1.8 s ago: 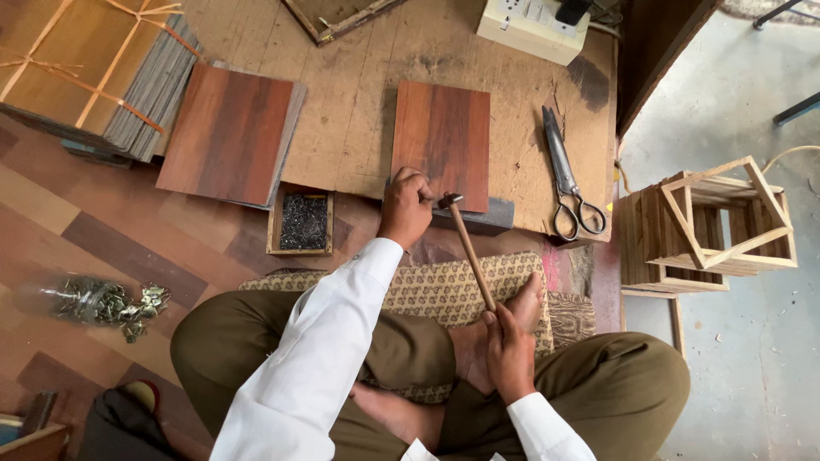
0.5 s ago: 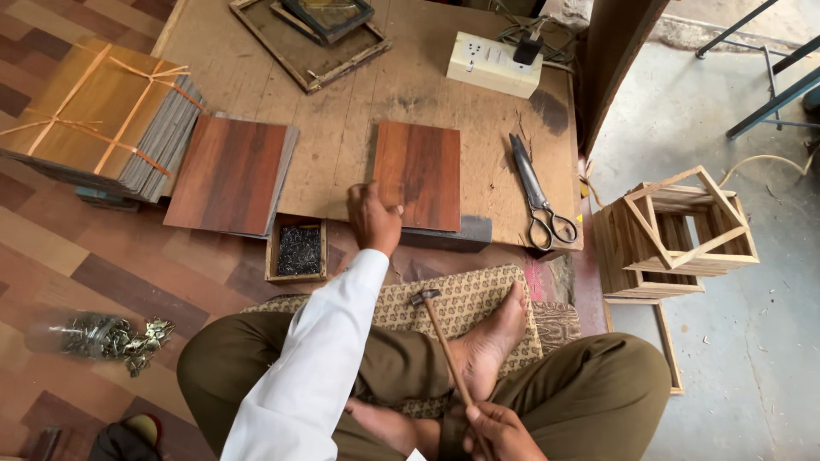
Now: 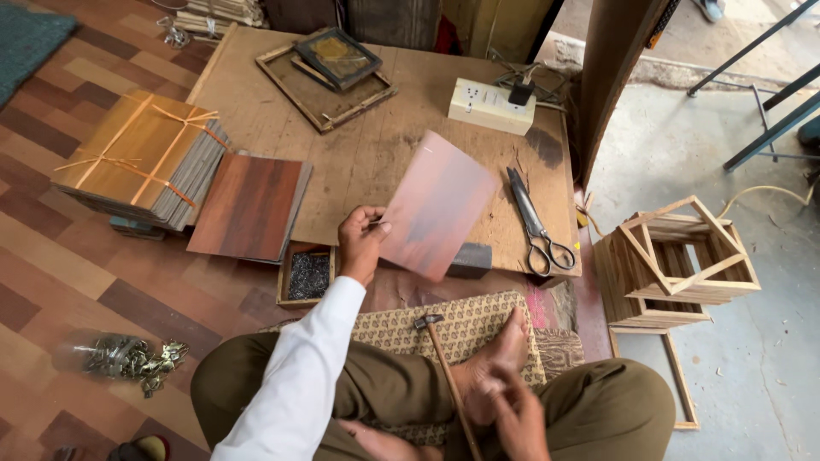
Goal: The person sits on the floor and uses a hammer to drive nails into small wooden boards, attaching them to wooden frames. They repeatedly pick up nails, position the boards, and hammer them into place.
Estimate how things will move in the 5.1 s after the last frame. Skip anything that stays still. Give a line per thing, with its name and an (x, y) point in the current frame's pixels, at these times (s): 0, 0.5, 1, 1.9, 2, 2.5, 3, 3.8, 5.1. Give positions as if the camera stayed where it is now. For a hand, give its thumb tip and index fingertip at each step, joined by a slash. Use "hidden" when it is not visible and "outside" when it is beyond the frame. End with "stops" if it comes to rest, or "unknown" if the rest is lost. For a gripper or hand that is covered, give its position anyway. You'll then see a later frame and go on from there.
wooden frame with red-brown backing board: (436, 205) (483, 291) (465, 207) (437, 222) (437, 222) (437, 222) (435, 224) stops
small metal hanger hook: hidden hidden hidden (180, 366) (241, 336) (435, 313) (447, 285) (448, 291) (441, 293)
left hand: (393, 226)/(388, 211) (423, 243)/(423, 228) (172, 400)/(160, 388) (180, 362)/(175, 359) (240, 342)/(236, 336) (427, 296)/(425, 291) (428, 284)/(429, 271) (431, 287)/(438, 286) (432, 292)/(439, 293)
right hand: (486, 383)/(492, 361) (563, 262)/(569, 247) (526, 236)/(507, 237) (491, 321)/(488, 313) (460, 330)/(459, 310) (457, 308)/(453, 307) (456, 288)/(451, 289) (454, 294)/(449, 296) (449, 293)/(444, 298)

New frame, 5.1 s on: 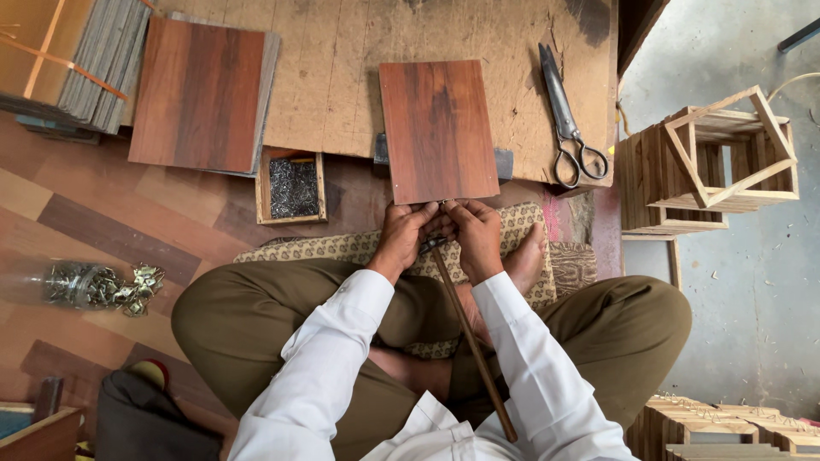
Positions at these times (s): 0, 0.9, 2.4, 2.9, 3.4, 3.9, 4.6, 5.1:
small hammer with wooden handle: (469, 330) (469, 330) (501, 255) (505, 252) stops
wooden frame with red-brown backing board: (438, 131) (437, 132) (433, 92) stops
small metal hanger hook: (443, 204) (440, 202) (434, 163) stops
left hand: (433, 203)/(441, 203) (431, 201)/(436, 201) (302, 201)/(306, 193) (298, 193)/(302, 189) (307, 182)/(309, 181) (306, 172)/(310, 171) (415, 143)/(421, 147) (419, 153)/(424, 155)
right hand: (452, 203)/(446, 208) (450, 203)/(440, 206) (485, 249)/(490, 236) (489, 245)/(490, 234) (493, 242)/(495, 230) (498, 240)/(498, 229) (498, 243)/(496, 233) (500, 265)/(489, 256)

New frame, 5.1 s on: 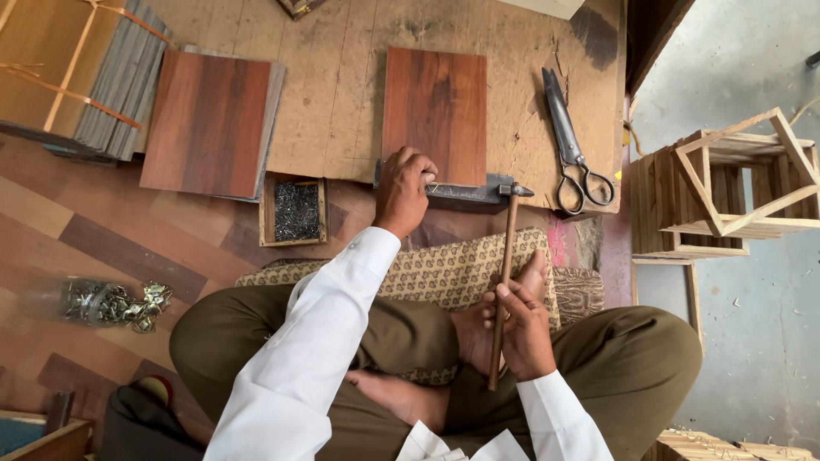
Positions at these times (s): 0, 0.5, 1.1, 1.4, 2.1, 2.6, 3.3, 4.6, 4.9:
small hammer with wooden handle: (505, 277) (507, 278) (486, 239) (493, 240) (502, 233) (481, 236) (488, 300) (450, 340) (450, 340)
wooden frame with red-brown backing board: (434, 117) (434, 117) (434, 117) (434, 117) (434, 117) (434, 117) (435, 117) (522, 226) (749, 348)
left hand: (424, 173)/(428, 175) (434, 176)/(436, 176) (434, 175)/(438, 177) (434, 174)/(437, 175) (424, 171)/(424, 173) (423, 172)/(425, 173) (436, 188)/(439, 170) (359, 179)/(366, 173) (512, 247)/(529, 256)
right hand: (504, 287)/(494, 277) (506, 294)/(491, 291) (498, 278)/(505, 259) (502, 279)/(511, 260) (512, 274)/(520, 256) (505, 275)/(506, 260) (497, 328)/(482, 325) (593, 295)/(594, 274) (739, 401)/(729, 392)

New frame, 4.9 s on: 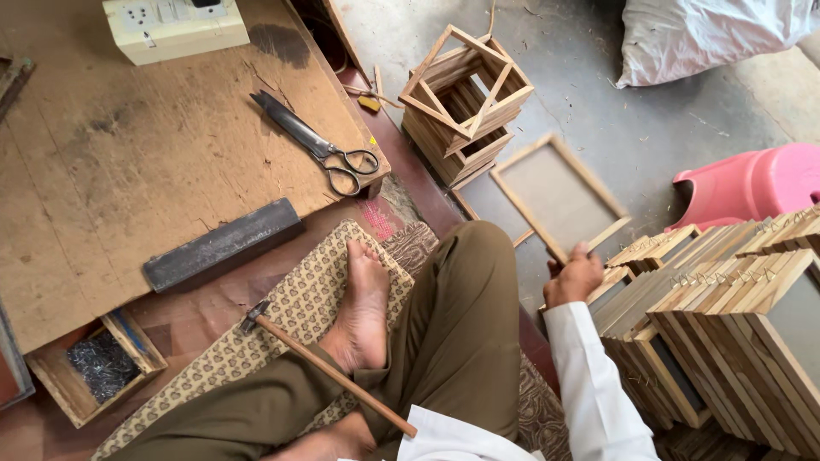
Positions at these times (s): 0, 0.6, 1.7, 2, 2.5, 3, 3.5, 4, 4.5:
empty wooden frame: (456, 82) (453, 84) (214, 145) (151, 183) (141, 309) (137, 316) (162, 221) (123, 259) (123, 279)
red-brown wood-grain board: (6, 371) (6, 371) (6, 371) (6, 371) (6, 371) (6, 371) (6, 371) outside outside
left hand: (347, 249)/(375, 244) (147, 330)/(159, 310) (44, 351)/(39, 350) (56, 328)/(75, 310) (152, 300)/(119, 272) (145, 291)/(134, 267) (202, 263)/(177, 241) (81, 346)/(51, 373) (87, 325)/(33, 376)
right hand: (587, 237)/(580, 236) (495, 125)/(497, 129) (352, 165)/(343, 157) (334, 169)/(328, 154) (328, 238)/(323, 236) (330, 217)/(317, 203) (281, 134)/(283, 114) (315, 208)/(290, 202) (318, 202)/(291, 200)

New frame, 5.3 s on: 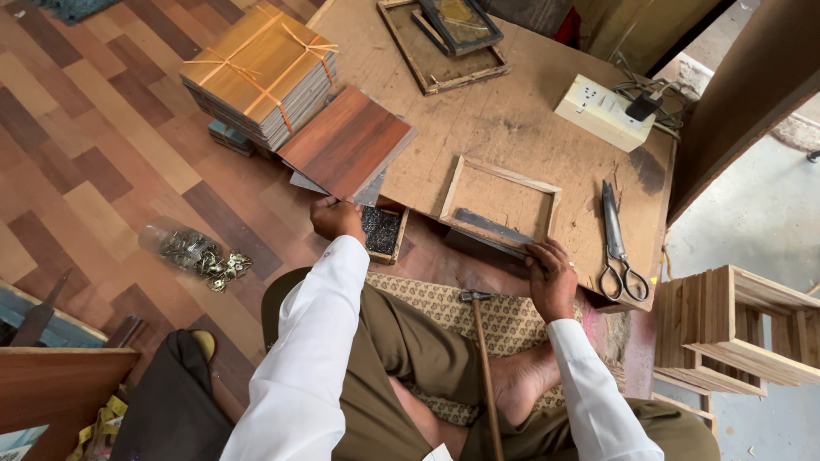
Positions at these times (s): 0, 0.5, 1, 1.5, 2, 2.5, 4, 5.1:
red-brown wood-grain board: (345, 142) (337, 133) (490, 176) (495, 200) (493, 202) (492, 197) stops
left hand: (349, 197)/(337, 194) (339, 191)/(330, 186) (410, 204)/(408, 195) (427, 218)/(425, 207) (426, 227)/(425, 220) (428, 221)/(425, 216) (376, 226)/(378, 223) (511, 243)/(514, 246)
right hand: (529, 258)/(530, 245) (524, 259)/(531, 243) (540, 246)/(544, 231) (537, 263)/(543, 251) (533, 263)/(537, 255) (533, 258)/(535, 251) (527, 253)/(531, 249) (478, 355)/(490, 345)

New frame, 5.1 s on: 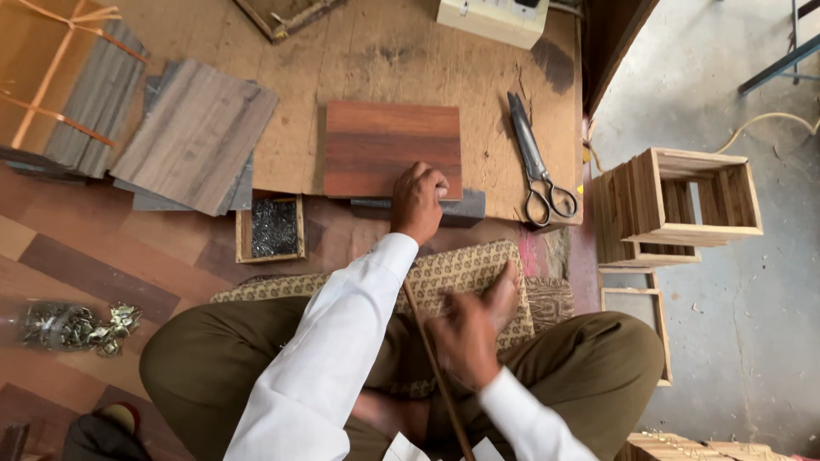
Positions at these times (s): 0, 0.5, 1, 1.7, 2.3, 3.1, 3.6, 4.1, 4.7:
small hammer with wooden handle: (433, 361) (505, 276) (489, 260) (485, 256) (494, 264) (498, 266) (489, 268) (482, 267) (497, 249)
left hand: (438, 188)/(441, 191) (442, 190)/(445, 193) (440, 192)/(445, 195) (431, 185)/(432, 188) (438, 207)/(445, 204) (436, 189)/(438, 193) (434, 187)/(438, 190) (437, 190)/(443, 194) (427, 187)/(428, 189)
right hand: (434, 314)/(444, 299) (489, 332)/(486, 321) (501, 314)/(504, 302) (501, 309)/(505, 294) (500, 314)/(490, 306) (496, 315)/(486, 308) (488, 317)/(480, 308) (492, 314)/(498, 298) (505, 316)/(509, 296)

